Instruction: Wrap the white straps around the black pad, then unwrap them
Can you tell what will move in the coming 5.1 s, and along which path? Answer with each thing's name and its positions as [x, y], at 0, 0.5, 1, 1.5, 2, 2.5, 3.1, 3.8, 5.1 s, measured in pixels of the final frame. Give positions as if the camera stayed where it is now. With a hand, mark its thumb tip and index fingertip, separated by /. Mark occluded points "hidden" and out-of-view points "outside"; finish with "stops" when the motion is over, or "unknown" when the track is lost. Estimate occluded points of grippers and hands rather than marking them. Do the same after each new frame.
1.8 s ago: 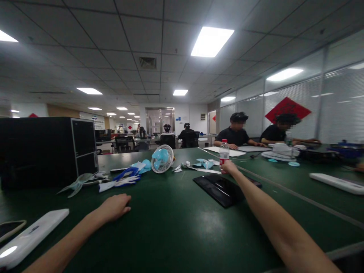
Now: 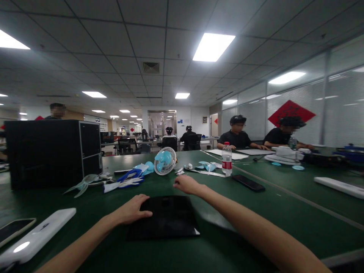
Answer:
black pad: [164, 217] [166, 215] [167, 212] [166, 211] [166, 215] [166, 215] [166, 215] [164, 211] [162, 204]
white straps on a gray strip: [206, 173] [206, 173] [201, 171] [196, 169] [198, 159] [170, 171] [160, 161] [151, 175] [159, 210]
left hand: [152, 214]/[150, 198] [153, 211]/[152, 197] [154, 210]/[151, 195] [153, 210]/[151, 195] [152, 199]/[151, 192] [166, 173]/[167, 184] [153, 169]/[150, 175] [138, 182]/[138, 189] [148, 212]/[143, 217]
right hand: [175, 187]/[177, 185] [213, 176]/[213, 174] unknown

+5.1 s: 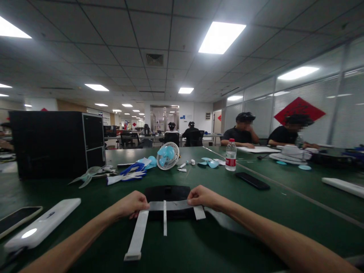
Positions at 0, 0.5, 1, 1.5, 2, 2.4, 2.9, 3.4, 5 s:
white straps on a gray strip: [166, 206] [165, 206] [166, 206] [165, 206] [165, 206] [159, 208] [160, 208] [162, 208] [168, 206]
left hand: [153, 206]/[147, 210] [152, 204]/[147, 210] [151, 205]/[146, 208] [150, 204]/[146, 208] [152, 206]/[158, 207] [153, 206]/[160, 209] [154, 207]/[159, 210] [158, 207]/[164, 209] [153, 207]/[150, 212]
right hand: [189, 202]/[189, 204] [189, 203]/[189, 204] [188, 203]/[188, 201] [187, 203]/[187, 200] [187, 203]/[188, 199] [172, 218]/[162, 213] [172, 236]/[160, 222] [165, 221]/[160, 207] [189, 206]/[188, 203]

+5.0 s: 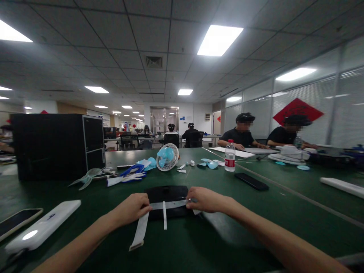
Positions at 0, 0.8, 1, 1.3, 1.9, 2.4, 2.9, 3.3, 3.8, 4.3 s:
black pad: [168, 200] [166, 203] [174, 192] [212, 179] [226, 186] stops
white straps on a gray strip: [166, 205] [172, 196] [172, 196] [172, 196] [172, 196] [217, 182] [215, 180] [205, 164] [188, 165] [190, 173]
left hand: [152, 208]/[149, 212] [136, 190]/[135, 192] [132, 188]/[133, 189] [133, 188]/[133, 189] [134, 191]/[134, 192] [135, 194]/[135, 195] [135, 195]/[134, 196] [135, 195]/[135, 196] [135, 194]/[135, 196] [136, 197]/[137, 198]
right hand: [188, 206]/[187, 204] [167, 192]/[165, 188] [177, 180]/[177, 179] [214, 170]/[214, 172] [225, 175]/[228, 177] [227, 190]/[235, 193] [228, 183]/[231, 184] [219, 167]/[220, 169] [195, 170]/[193, 169] [215, 167]/[215, 167]

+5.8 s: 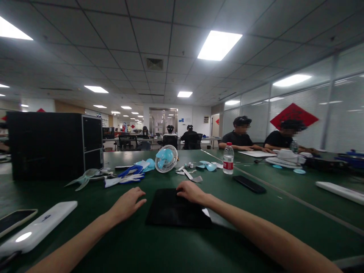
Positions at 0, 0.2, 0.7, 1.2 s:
black pad: [178, 208] [169, 211] stops
left hand: [147, 200]/[146, 196] [151, 205]/[150, 194] [154, 205]/[153, 193] [156, 207]/[156, 192]
right hand: [178, 194]/[176, 192] [170, 197]/[169, 195] [190, 183]/[192, 184] [196, 179]/[195, 180]

